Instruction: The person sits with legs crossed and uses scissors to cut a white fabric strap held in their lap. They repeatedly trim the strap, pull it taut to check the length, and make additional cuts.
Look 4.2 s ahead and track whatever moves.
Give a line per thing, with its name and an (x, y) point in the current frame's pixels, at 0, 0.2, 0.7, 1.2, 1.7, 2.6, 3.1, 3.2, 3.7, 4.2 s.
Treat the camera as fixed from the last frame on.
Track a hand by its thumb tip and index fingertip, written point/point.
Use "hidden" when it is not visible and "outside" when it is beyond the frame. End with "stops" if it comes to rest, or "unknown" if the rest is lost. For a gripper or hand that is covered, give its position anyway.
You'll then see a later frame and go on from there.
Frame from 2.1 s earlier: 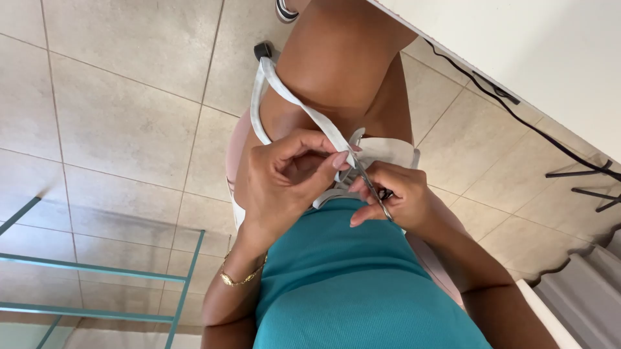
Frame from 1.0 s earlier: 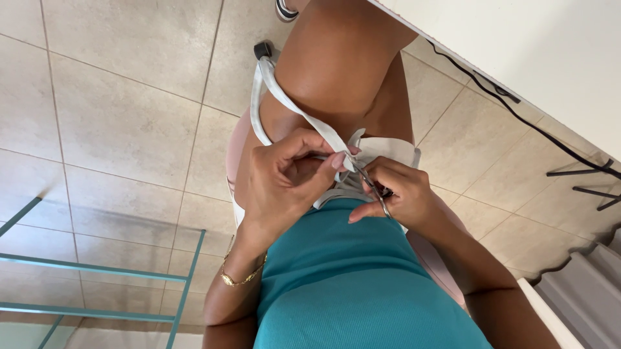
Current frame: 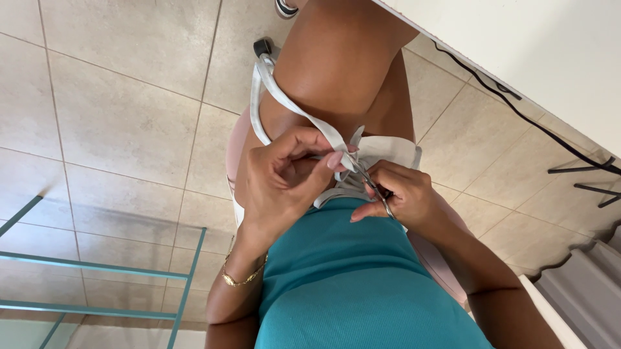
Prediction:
metal scissors: (369, 180) (367, 180) (366, 180) (366, 180) (367, 179) (361, 179) (361, 175) (361, 172) (385, 160) (373, 157)
white fabric strap: (319, 125) (319, 125) (320, 126) (321, 125) (322, 127) (314, 125) (314, 126) (315, 127) (322, 123) (325, 108)
left hand: (340, 156)/(335, 151) (340, 156)/(334, 151) (350, 160)/(345, 153) (349, 159)/(343, 151) (345, 161)/(341, 156) (334, 151)/(327, 146) (336, 154)/(330, 152) (335, 152)/(330, 151) (332, 150)/(319, 133) (340, 149)/(337, 125)
right hand: (352, 215)/(375, 198) (346, 217)/(371, 196) (346, 217)/(367, 196) (347, 222)/(365, 199) (348, 213)/(370, 198) (340, 220)/(357, 189) (342, 212)/(362, 190) (342, 215)/(362, 190) (346, 173)/(359, 168) (334, 185)/(353, 166)

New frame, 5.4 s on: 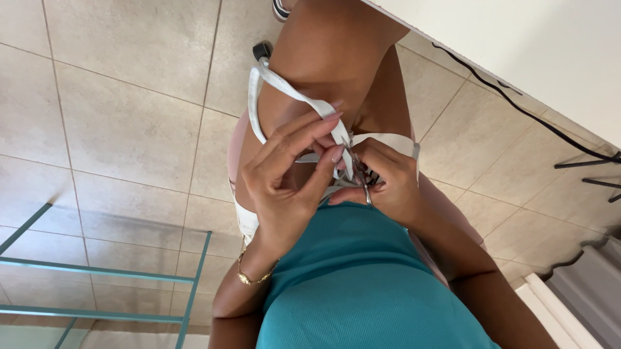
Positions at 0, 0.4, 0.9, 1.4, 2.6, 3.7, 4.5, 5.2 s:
white fabric strap: (322, 108) (322, 104) (324, 104) (329, 101) (333, 103) (337, 102) (328, 105) (333, 109)
left hand: (339, 146)/(333, 123) (341, 143)/(336, 118) (340, 142)/(335, 117) (343, 147)/(341, 119) (345, 149)/(347, 124) (350, 152)/(348, 125) (342, 146)/(338, 122) (345, 151)/(343, 131)
right hand: (327, 199)/(348, 165) (332, 207)/(348, 178) (336, 209)/(350, 182) (338, 209)/(352, 177) (337, 210)/(357, 182) (336, 208)/(357, 180) (337, 217)/(345, 180) (339, 221)/(350, 185)

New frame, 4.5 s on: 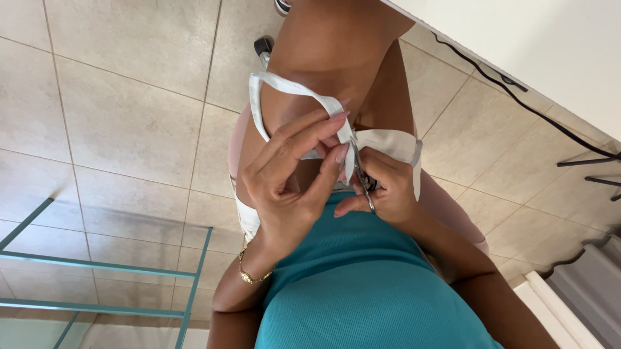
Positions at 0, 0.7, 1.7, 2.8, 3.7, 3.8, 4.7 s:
metal scissors: (360, 170) (363, 172) (362, 172) (362, 170) (363, 167) (363, 169) (384, 158)
left hand: (343, 145)/(339, 120) (345, 150)/(344, 129) (347, 149)/(344, 127) (347, 151)/(344, 126) (353, 155)/(349, 125) (352, 157)/(345, 126) (334, 152)/(322, 120)
right hand: (338, 216)/(346, 179) (340, 220)/(352, 183) (339, 220)/(357, 186) (335, 211)/(354, 183) (333, 207)/(357, 180) (337, 212)/(354, 183) (340, 174)/(353, 169)

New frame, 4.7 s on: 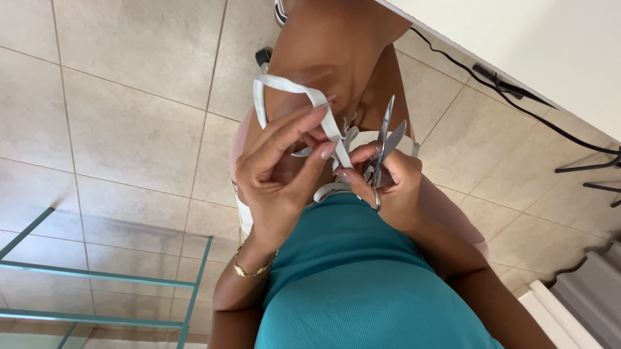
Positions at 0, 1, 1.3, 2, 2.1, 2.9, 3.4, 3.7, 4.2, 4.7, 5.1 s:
metal scissors: (381, 153) (368, 162) (363, 159) (363, 162) (363, 161) (364, 164) (364, 165) (364, 165) (362, 170) (364, 167) (361, 165)
white fabric strap: (318, 100) (317, 89) (318, 94) (322, 101) (322, 101) (332, 108) (339, 111) (339, 110) (328, 103) (334, 111) (334, 112)
left hand: (333, 143)/(321, 111) (333, 133)/(317, 94) (336, 138)/(323, 110) (337, 143)/(328, 119) (338, 143)/(328, 119) (347, 147)/(340, 127) (353, 152)/(348, 132) (353, 152)/(347, 130) (340, 143)/(333, 120) (345, 147)/(342, 133) (345, 147)/(342, 133)
right hand: (339, 170)/(352, 165) (355, 206)/(371, 167) (341, 197)/(360, 156) (339, 197)/(366, 162) (338, 195)/(364, 161) (339, 198)/(365, 168) (338, 198)/(368, 175) (338, 195)/(368, 178) (336, 204)/(365, 179) (332, 194)/(359, 166) (334, 197)/(362, 170)

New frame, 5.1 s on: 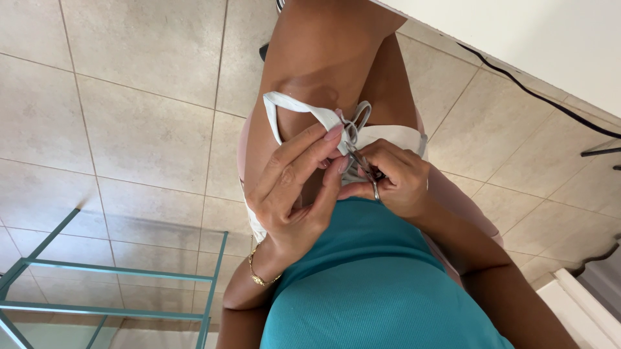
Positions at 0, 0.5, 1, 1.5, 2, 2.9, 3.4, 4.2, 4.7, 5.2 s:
white fabric strap: (325, 115) (331, 116) (335, 117) (324, 108) (330, 113) (331, 111) (331, 108) (336, 114) (342, 114) (337, 112)
left hand: (339, 150)/(333, 138) (345, 154)/(342, 144) (347, 156)/(346, 143) (339, 150)/(330, 126) (344, 153)/(336, 137) (350, 155)/(337, 133) (344, 153)/(335, 132) (346, 155)/(340, 142) (350, 153)/(349, 144) (353, 158)/(347, 137)
right hand: (335, 197)/(363, 169) (336, 202)/(360, 167) (341, 197)/(366, 176) (338, 206)/(365, 177) (336, 205)/(362, 170) (337, 201)/(365, 182) (338, 215)/(357, 179) (339, 213)/(361, 190) (339, 214)/(361, 181) (344, 206)/(364, 185)

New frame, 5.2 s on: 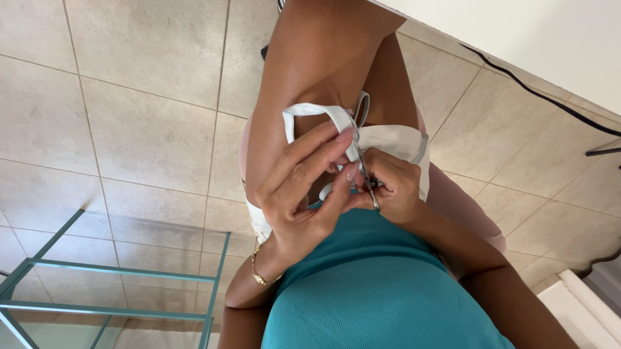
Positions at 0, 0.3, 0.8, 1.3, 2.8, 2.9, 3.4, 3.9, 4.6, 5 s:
white fabric strap: (336, 113) (332, 110) (340, 119) (339, 118) (339, 115) (338, 116) (344, 119) stops
left hand: (352, 159)/(345, 138) (345, 152)/(338, 130) (353, 160)/(348, 141) (350, 160)/(344, 141) (344, 149)/(339, 129) (344, 151)/(338, 130) (348, 157)/(346, 137) (346, 160)/(346, 140) (352, 162)/(349, 139) (355, 163)/(350, 140)
right hand: (344, 206)/(364, 186) (341, 213)/(361, 190) (342, 217)/(357, 181) (341, 210)/(360, 190) (338, 214)/(362, 192) (340, 216)/(361, 192) (343, 218)/(355, 181) (341, 215)/(361, 187) (339, 215)/(353, 179) (343, 209)/(363, 183)

